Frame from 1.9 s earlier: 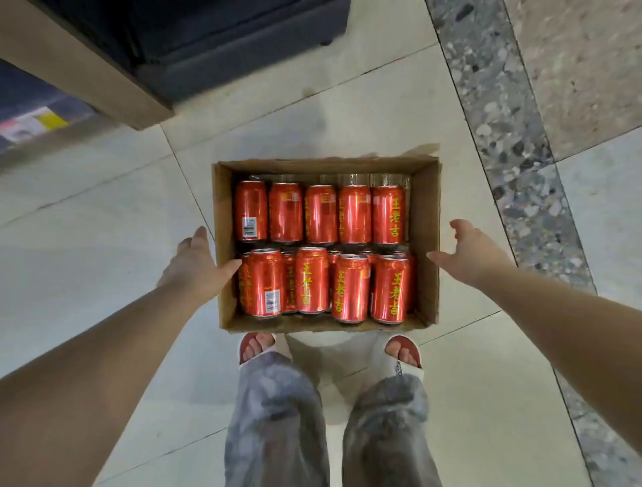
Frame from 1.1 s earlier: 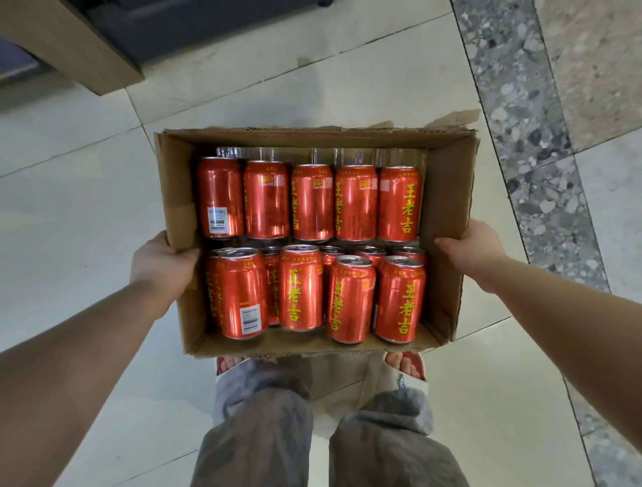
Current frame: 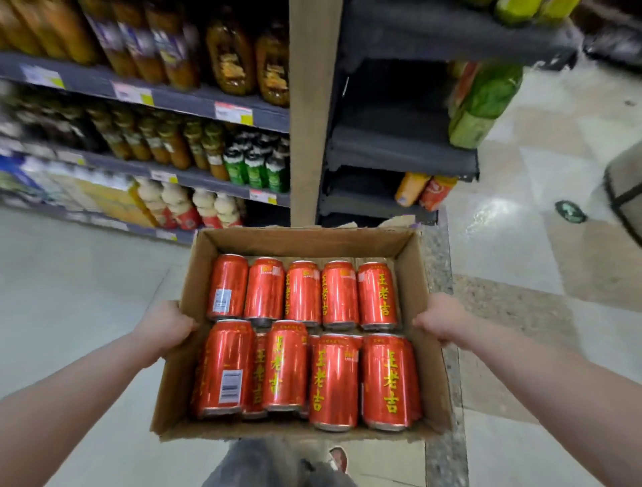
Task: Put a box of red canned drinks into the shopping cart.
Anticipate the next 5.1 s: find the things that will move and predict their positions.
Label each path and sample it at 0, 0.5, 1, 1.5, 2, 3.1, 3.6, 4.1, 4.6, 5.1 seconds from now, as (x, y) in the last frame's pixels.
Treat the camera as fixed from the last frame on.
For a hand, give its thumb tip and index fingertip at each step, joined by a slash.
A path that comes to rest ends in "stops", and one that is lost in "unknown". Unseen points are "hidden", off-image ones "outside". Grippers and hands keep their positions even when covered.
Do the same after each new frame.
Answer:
cardboard box of red cans: (304, 331) (84, 328) outside outside outside outside outside outside outside outside
red drink can: (387, 382) (188, 339) outside outside outside outside outside outside outside outside
red drink can: (334, 383) (118, 370) outside outside outside outside outside outside outside outside
red drink can: (286, 365) (71, 375) outside outside outside outside outside outside outside outside
red drink can: (227, 367) outside outside outside outside outside outside outside outside outside
left hand: (195, 326)/(192, 325) outside outside outside outside outside unknown
right hand: (422, 321)/(425, 328) (231, 255)/(235, 240) outside outside outside outside outside outside outside outside

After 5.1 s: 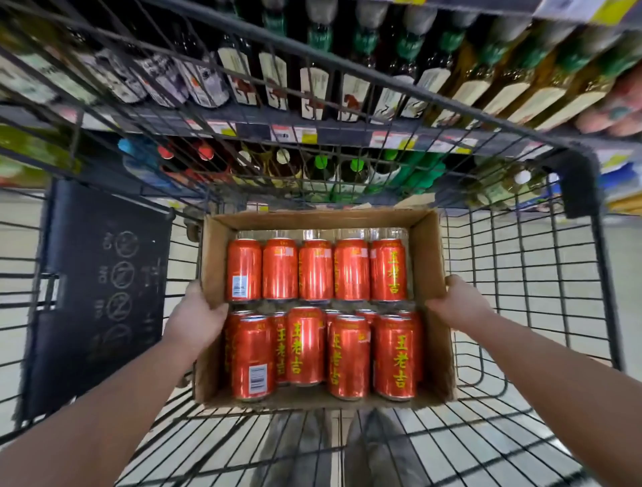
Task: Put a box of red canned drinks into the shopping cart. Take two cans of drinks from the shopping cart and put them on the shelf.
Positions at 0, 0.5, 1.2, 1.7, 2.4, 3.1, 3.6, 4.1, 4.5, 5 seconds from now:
red drink can: (395, 356) (395, 357) (423, 340) (443, 334) hidden hidden hidden hidden hidden hidden
red drink can: (348, 356) (352, 357) (359, 354) (353, 344) hidden hidden hidden hidden hidden hidden
left hand: (226, 302)/(210, 285) (316, 334)/(314, 321) (389, 356)/(341, 316) (371, 330)/(331, 298) unknown
right hand: (428, 302)/(441, 289) (371, 344)/(407, 320) (399, 333)/(424, 305) (410, 325)/(433, 296) unknown

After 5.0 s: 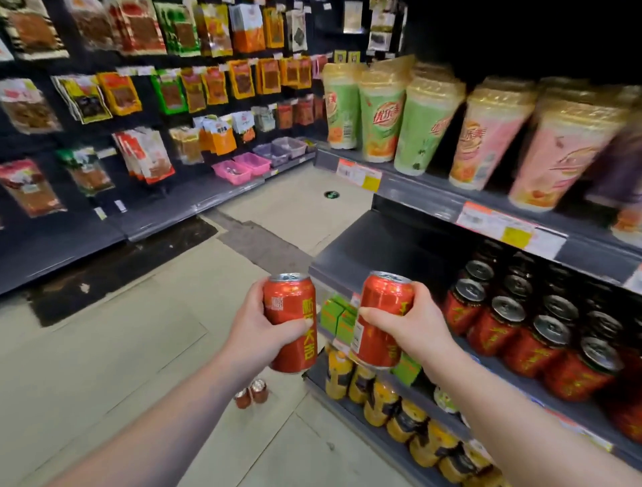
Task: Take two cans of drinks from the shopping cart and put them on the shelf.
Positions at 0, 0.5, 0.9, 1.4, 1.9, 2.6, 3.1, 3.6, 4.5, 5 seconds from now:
red drink can: (381, 320) (366, 248) (368, 221) (373, 214) stops
red drink can: (290, 322) (310, 257) (304, 236) (317, 227) (349, 224) (371, 231) (389, 223) stops
left hand: (310, 322)/(281, 277) (324, 260)/(308, 230) (313, 240)/(304, 213) (326, 232)/(319, 207) (357, 233)/(353, 207) (362, 248)/(363, 221) (351, 267)/(354, 248) stops
right hand: (360, 310)/(393, 280) (354, 245)/(382, 230) (356, 218)/(386, 209) (362, 225)/(385, 213) (384, 227)/(405, 217) (362, 243)/(385, 225) (374, 228)/(403, 218) (378, 223)/(412, 217) (382, 226)/(405, 218) (382, 234)/(406, 221)

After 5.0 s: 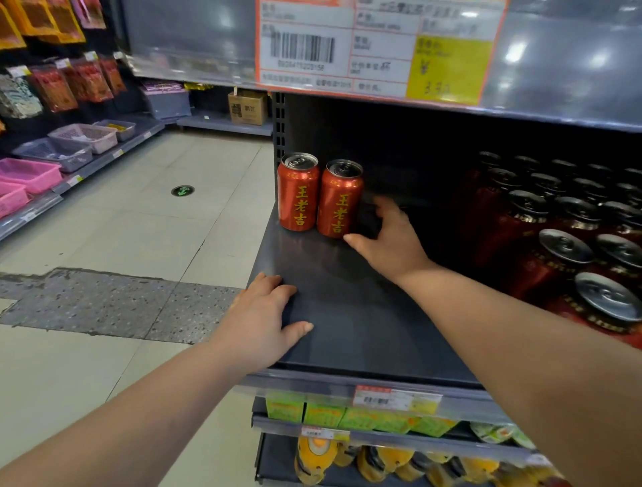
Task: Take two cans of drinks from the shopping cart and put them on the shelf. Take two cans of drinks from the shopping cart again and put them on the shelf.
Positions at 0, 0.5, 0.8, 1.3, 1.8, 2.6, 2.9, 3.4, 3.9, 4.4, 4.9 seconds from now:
left hand: (312, 318)/(297, 282) (413, 400)/(378, 325) unknown
right hand: (343, 232)/(371, 194) (496, 380)/(505, 294) unknown

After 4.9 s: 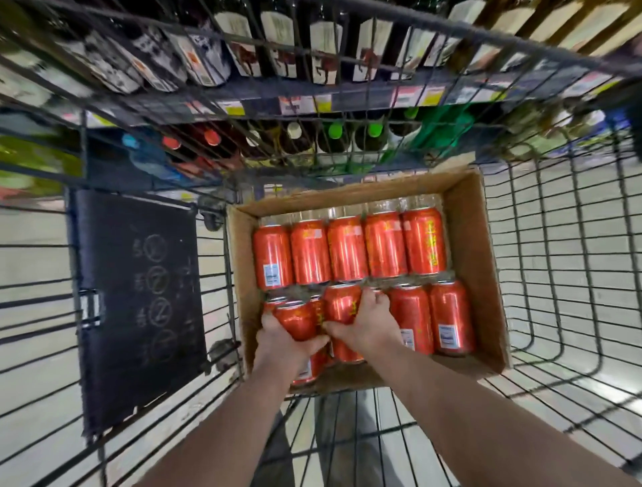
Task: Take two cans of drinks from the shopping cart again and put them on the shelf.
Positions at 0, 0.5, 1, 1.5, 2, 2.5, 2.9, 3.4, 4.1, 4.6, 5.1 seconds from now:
red drink can: (345, 321) (367, 312) (168, 290) hidden hidden hidden hidden hidden hidden outside outside
red drink can: (299, 339) (266, 332) outside hidden hidden hidden hidden hidden hidden hidden hidden
left hand: (329, 336)/(277, 310) (297, 321)/(247, 294) (17, 408)/outside unknown
right hand: (322, 322)/(360, 287) (341, 314)/(376, 269) (41, 357)/(150, 127) unknown

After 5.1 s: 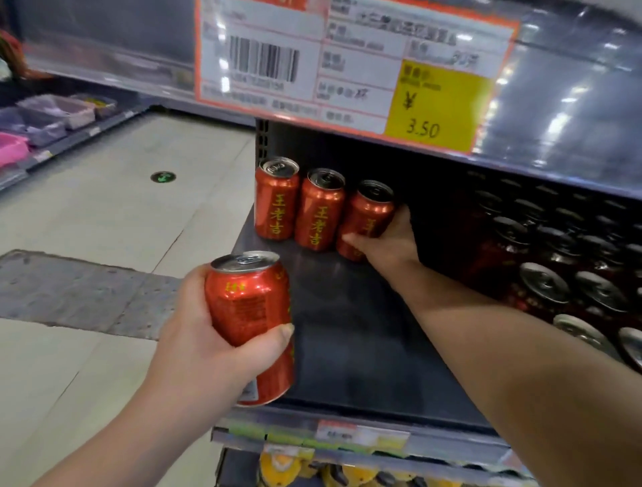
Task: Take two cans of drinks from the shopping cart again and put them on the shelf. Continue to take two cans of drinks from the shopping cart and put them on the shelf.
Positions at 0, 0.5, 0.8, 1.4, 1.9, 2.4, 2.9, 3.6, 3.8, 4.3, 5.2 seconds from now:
red drink can: (252, 327) (283, 306) (341, 288) (367, 276) (406, 237) (406, 228) (406, 227) (410, 237) (410, 237) (410, 237) hidden
left hand: (292, 331)/(243, 269) (326, 316)/(281, 253) (375, 314)/(337, 234) (352, 344)/(326, 276) (337, 363)/(319, 300) (337, 362)/(320, 299) (338, 362)/(319, 301) (388, 419)/(363, 334) outside/(434, 398) unknown
right hand: (342, 233)/(391, 202) (353, 240)/(395, 203) (383, 256)/(407, 216) (369, 282)/(355, 205) (397, 220)/(424, 194) (404, 231)/(426, 185) (407, 233)/(439, 181) (470, 381)/(461, 324) outside/(588, 421) unknown

